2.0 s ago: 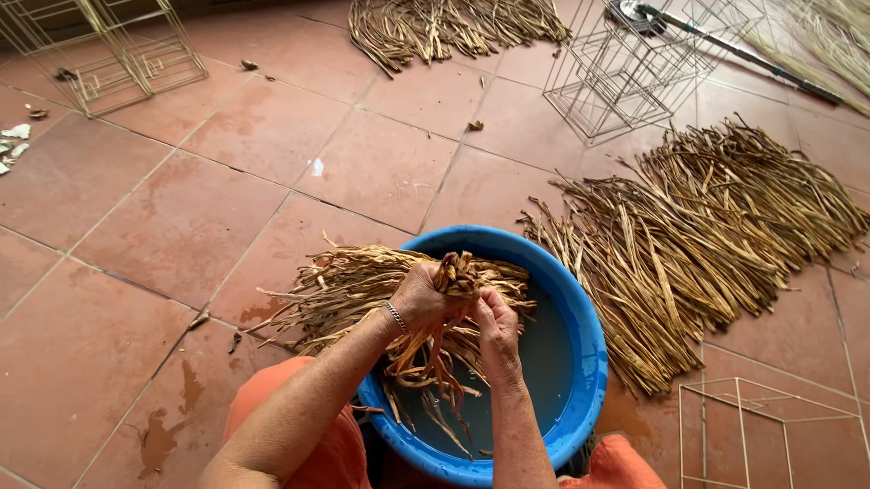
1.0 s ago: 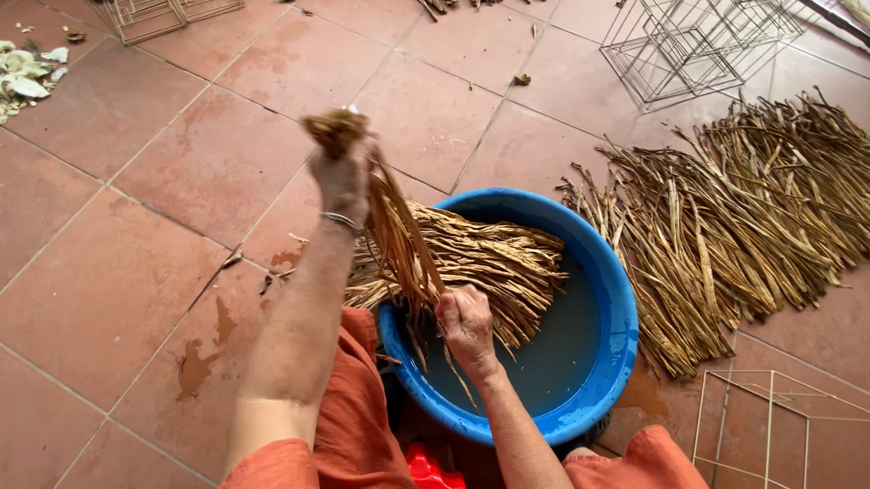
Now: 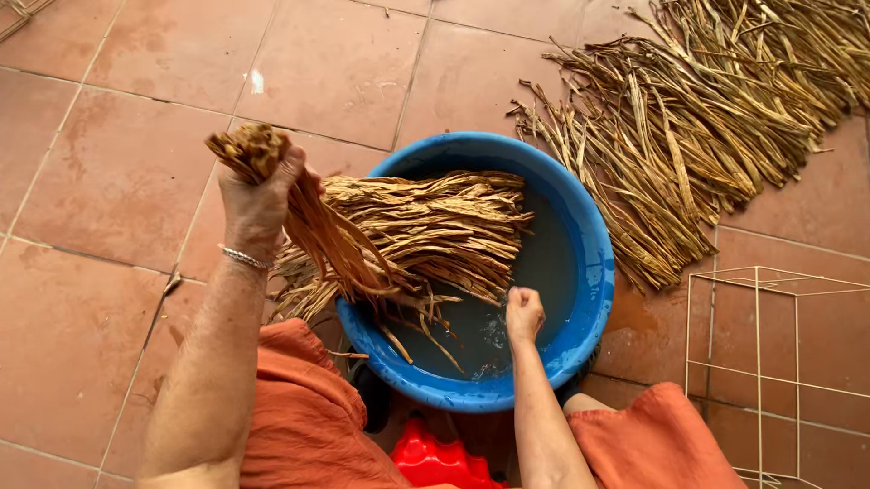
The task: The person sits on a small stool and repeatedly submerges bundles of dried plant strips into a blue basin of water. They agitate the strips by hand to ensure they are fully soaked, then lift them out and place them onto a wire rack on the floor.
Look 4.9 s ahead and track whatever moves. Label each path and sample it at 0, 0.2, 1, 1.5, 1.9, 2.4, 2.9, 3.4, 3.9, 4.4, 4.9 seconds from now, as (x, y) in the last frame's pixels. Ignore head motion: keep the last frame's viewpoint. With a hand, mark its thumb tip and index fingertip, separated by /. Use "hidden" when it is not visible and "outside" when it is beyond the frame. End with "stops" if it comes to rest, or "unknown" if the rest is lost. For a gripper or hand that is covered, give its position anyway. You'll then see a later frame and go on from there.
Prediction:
thick bundle of dried plant strips: (326, 238) (353, 250) (429, 276) (403, 271) (347, 228) (309, 218) (314, 220) (449, 271) (540, 279) (550, 308) (501, 343)
left hand: (301, 150)/(293, 143) (360, 191)/(350, 171) (474, 224)/(472, 216) (438, 190)/(431, 178) (315, 127)/(303, 119) (249, 117)/(241, 112) (262, 114)/(254, 115) (493, 228)/(486, 207) (534, 316)/(545, 198) (468, 330)/(471, 321) (474, 339)/(476, 318)
right hand: (513, 284)/(517, 289) (498, 269)/(507, 267) (472, 235)/(472, 209) (434, 217)/(425, 218) (403, 267)/(403, 280) (449, 309)/(452, 320) (503, 344)/(501, 341) (441, 307)/(481, 229) (546, 257)/(549, 247) (631, 258)/(619, 276) (534, 301)/(544, 296)

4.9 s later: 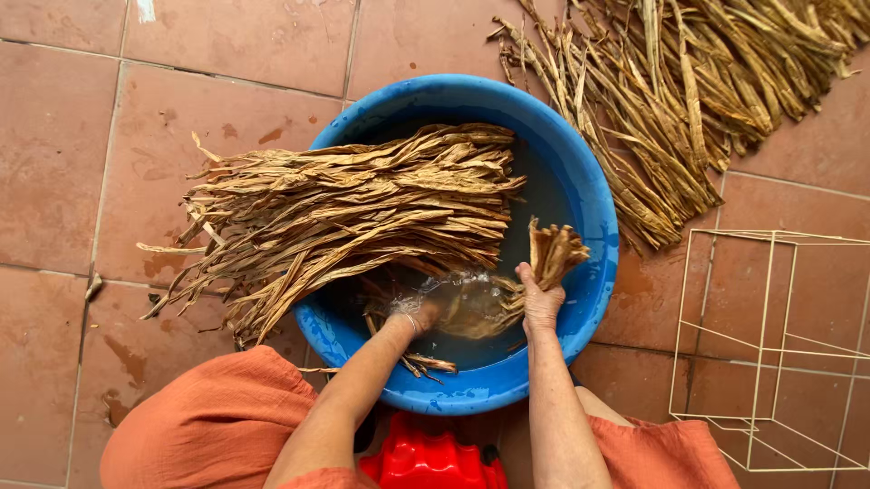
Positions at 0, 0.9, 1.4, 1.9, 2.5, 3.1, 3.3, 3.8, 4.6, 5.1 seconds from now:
thick bundle of dried plant strips: (487, 310) (544, 276) (531, 255) (535, 237) (644, 290) outside outside (832, 383) (828, 396) (792, 482)
rectangular wire rack: (775, 346) (775, 346) (775, 346) (775, 346) (775, 346) (775, 346) (775, 346) (775, 346) (724, 351) (694, 333)
left hand: (458, 306)/(459, 282) (428, 271)/(417, 264) (410, 267)/(401, 254) (366, 210)/(353, 213) (389, 187)/(366, 184) (626, 265)/(657, 243) (555, 264)/(570, 247) (613, 316)/(630, 308) (654, 371)/(677, 351) (634, 354)/(679, 342)
right hand: (521, 265)/(532, 257) (634, 209)/(642, 186) (707, 148)/(692, 115) (637, 220)/(634, 160) (779, 358)/(772, 329) (845, 412)/(827, 398) (826, 437)/(808, 419) (776, 435)/(761, 420) (751, 481)/(738, 454) (687, 466)/(653, 450)

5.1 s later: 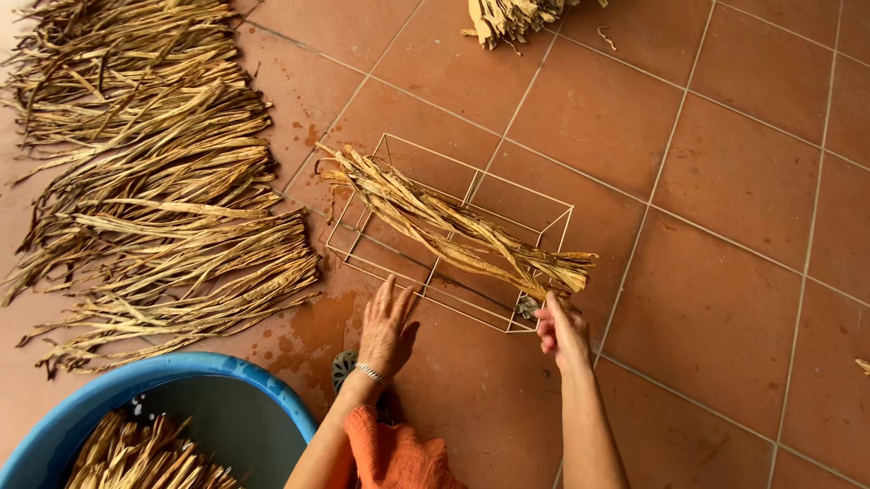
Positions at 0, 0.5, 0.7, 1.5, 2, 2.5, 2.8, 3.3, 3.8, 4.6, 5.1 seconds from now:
rectangular wire rack: (451, 234) (453, 233) (477, 244) (517, 198) stops
thin bunch of dried plant strips: hidden hidden hidden hidden outside outside outside (332, 459) outside outside outside
left hand: (414, 325)/(408, 287) (229, 438)/(222, 420) outside/(171, 480) outside outside/(268, 478) (309, 462)/(314, 466) (321, 459)/(326, 459) (326, 487)/outside outside outside/(306, 481) (292, 444)/(303, 442)
right hand: (551, 297)/(539, 313) (534, 294)/(527, 287) (540, 327)/(533, 315) (547, 342)/(540, 336) (489, 342)/(483, 345) (319, 454)/(323, 445) (299, 451)/(301, 462) (333, 282)/(328, 290) (285, 396)/(284, 393) (286, 435)/(292, 432) (283, 442)/(287, 450)

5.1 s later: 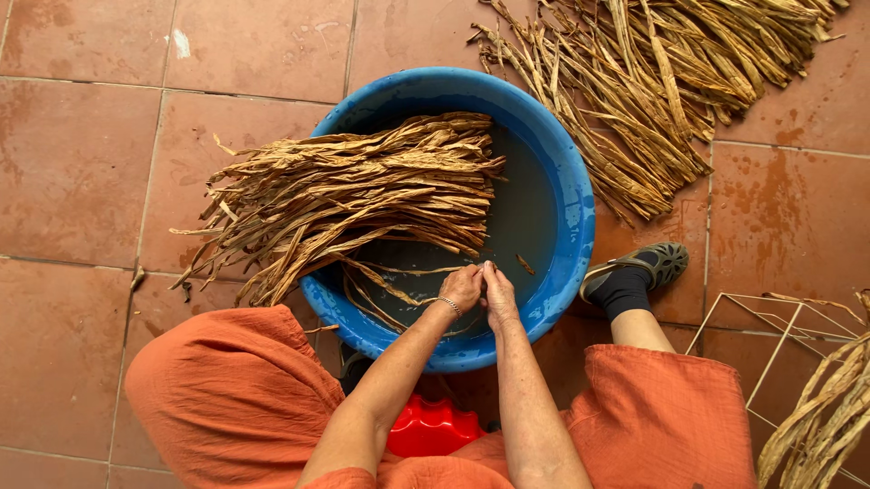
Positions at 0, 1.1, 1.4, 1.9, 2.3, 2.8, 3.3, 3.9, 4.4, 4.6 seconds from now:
thin bunch of dried plant strips: (455, 326) (489, 279) (532, 283) (498, 283) (458, 314) (431, 295) (513, 285) (457, 303) (472, 298) (472, 303)
left hand: (488, 264)/(485, 269) (512, 301)/(504, 300) (483, 316)/(478, 316) (411, 310)/(413, 306) (447, 266)/(441, 257) (489, 277)/(481, 278) (432, 309)/(428, 309) (427, 242)/(432, 234) (450, 275)/(450, 262) (485, 262)/(476, 254)
right hand: (485, 255)/(474, 259) (610, 215)/(591, 224) (678, 213)/(658, 219) (630, 214)/(610, 223) (474, 260)/(472, 263) (499, 247)/(493, 253) (646, 225)/(628, 227) (468, 266)/(475, 273) (491, 252)/(496, 254) (496, 248)/(498, 247)

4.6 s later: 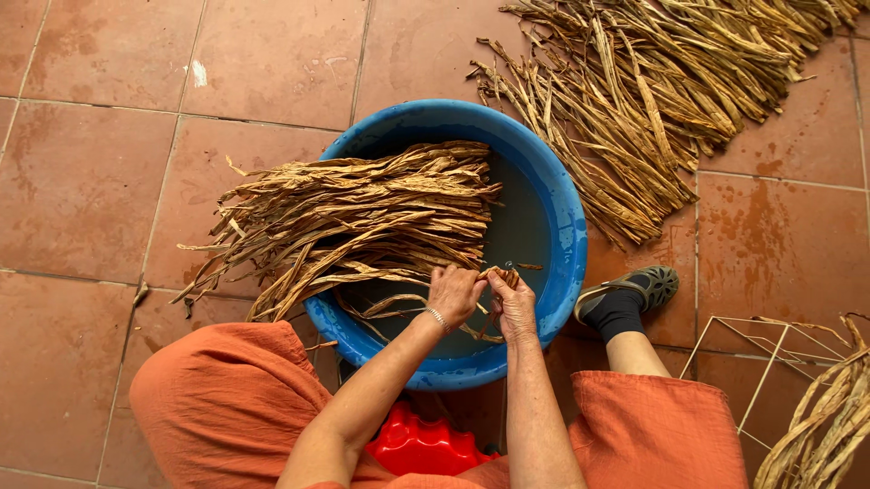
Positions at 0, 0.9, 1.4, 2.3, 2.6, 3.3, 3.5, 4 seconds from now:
thin bunch of dried plant strips: (469, 323) (495, 306) (515, 303) (462, 346) (484, 332) (475, 319) (471, 315) (500, 303)
left hand: (482, 283)/(474, 276) (507, 333)/(499, 335) (449, 338)/(445, 337) (404, 270)/(408, 262) (382, 270)/(387, 265) (481, 284)/(481, 281) (495, 278)/(492, 284) (478, 327)/(471, 328)
right hand: (493, 269)/(495, 269) (621, 253)/(609, 253) (659, 258)/(651, 258) (466, 296)/(468, 290) (515, 270)/(513, 272) (509, 260)/(503, 260) (509, 257)/(503, 257) (600, 258)/(593, 261)

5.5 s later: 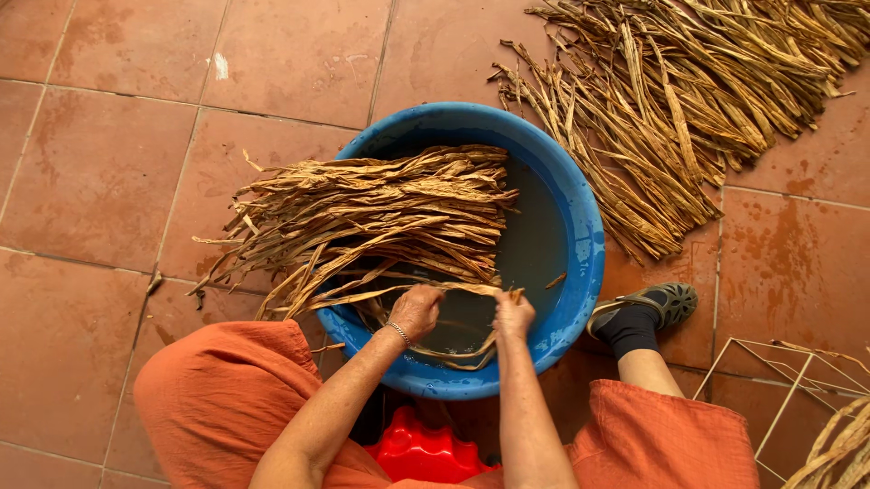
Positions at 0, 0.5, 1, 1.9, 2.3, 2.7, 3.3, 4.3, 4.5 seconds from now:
thin bunch of dried plant strips: (469, 356) (476, 341) (478, 327) (508, 312) (480, 355) (475, 341) (451, 330) (548, 305) (543, 305)
left hand: (437, 300)/(443, 296) (531, 279)/(523, 283) (524, 319)/(514, 320) (425, 296)/(428, 291) (466, 309)/(468, 302) (475, 292)/(482, 286) (518, 299)/(508, 307) (433, 339)/(428, 341) (410, 322)/(412, 314)
right hand: (491, 282)/(500, 289) (540, 274)/(535, 268) (591, 269)/(585, 274) (607, 262)/(590, 264) (499, 297)/(511, 296) (523, 274)/(512, 278) (530, 272)/(519, 276) (697, 277)/(687, 277) (690, 270)/(674, 273)

